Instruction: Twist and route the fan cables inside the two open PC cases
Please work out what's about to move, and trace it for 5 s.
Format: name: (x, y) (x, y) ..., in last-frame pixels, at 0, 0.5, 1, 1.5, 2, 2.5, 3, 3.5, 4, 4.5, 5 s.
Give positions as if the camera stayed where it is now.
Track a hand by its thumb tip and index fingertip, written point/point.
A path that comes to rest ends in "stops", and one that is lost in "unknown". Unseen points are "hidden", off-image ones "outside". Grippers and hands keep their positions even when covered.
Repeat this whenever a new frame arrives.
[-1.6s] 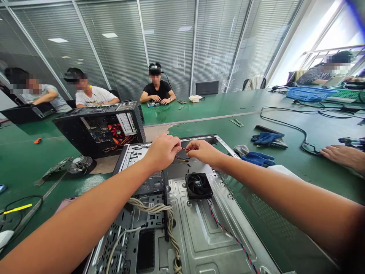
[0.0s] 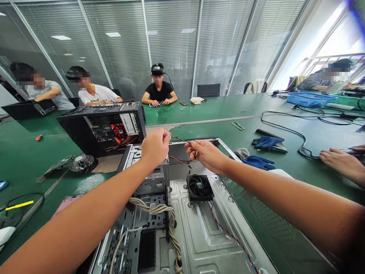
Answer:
thin red and black twisted cable: (180, 160) (179, 159) (179, 162) (180, 164) (181, 169) (181, 171) (181, 173) (181, 173) (181, 173) (181, 172) (182, 168)
left hand: (168, 136)/(168, 139) (170, 140)/(170, 142) (167, 136)/(167, 139) (173, 139)/(172, 140) (176, 144)/(176, 145) (179, 148)/(177, 151) (179, 152)/(180, 150) (180, 149)/(179, 150) (180, 150)/(179, 151) (179, 150)/(177, 153) (179, 149)/(177, 154)
right hand: (190, 142)/(187, 147) (192, 136)/(187, 144) (186, 134)/(187, 145) (189, 148)/(184, 146) (184, 152)/(183, 152) (182, 151)/(183, 158) (183, 151)/(187, 158) (182, 149)/(187, 157) (183, 151)/(186, 158) stops

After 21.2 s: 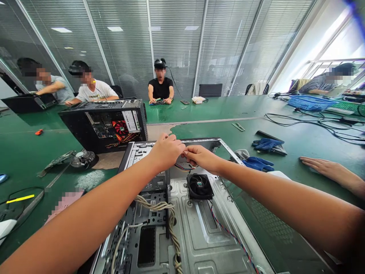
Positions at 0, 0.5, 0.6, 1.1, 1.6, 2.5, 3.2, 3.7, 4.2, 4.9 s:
left hand: (180, 150)/(178, 153) (180, 152)/(178, 154) (180, 152)/(178, 154) (183, 152)/(180, 154) (188, 151)/(182, 152) (187, 149)/(183, 152) (189, 147)/(185, 150) (191, 151)/(185, 153) (189, 152)/(183, 154) (189, 147)/(184, 148)
right hand: (182, 154)/(186, 158) (182, 154)/(185, 160) (182, 154)/(185, 159) (184, 153)/(187, 159) (187, 152)/(188, 157) (188, 153)/(190, 159) (190, 151)/(194, 158) (193, 153)/(195, 159) (191, 155)/(193, 161) (190, 150)/(192, 155)

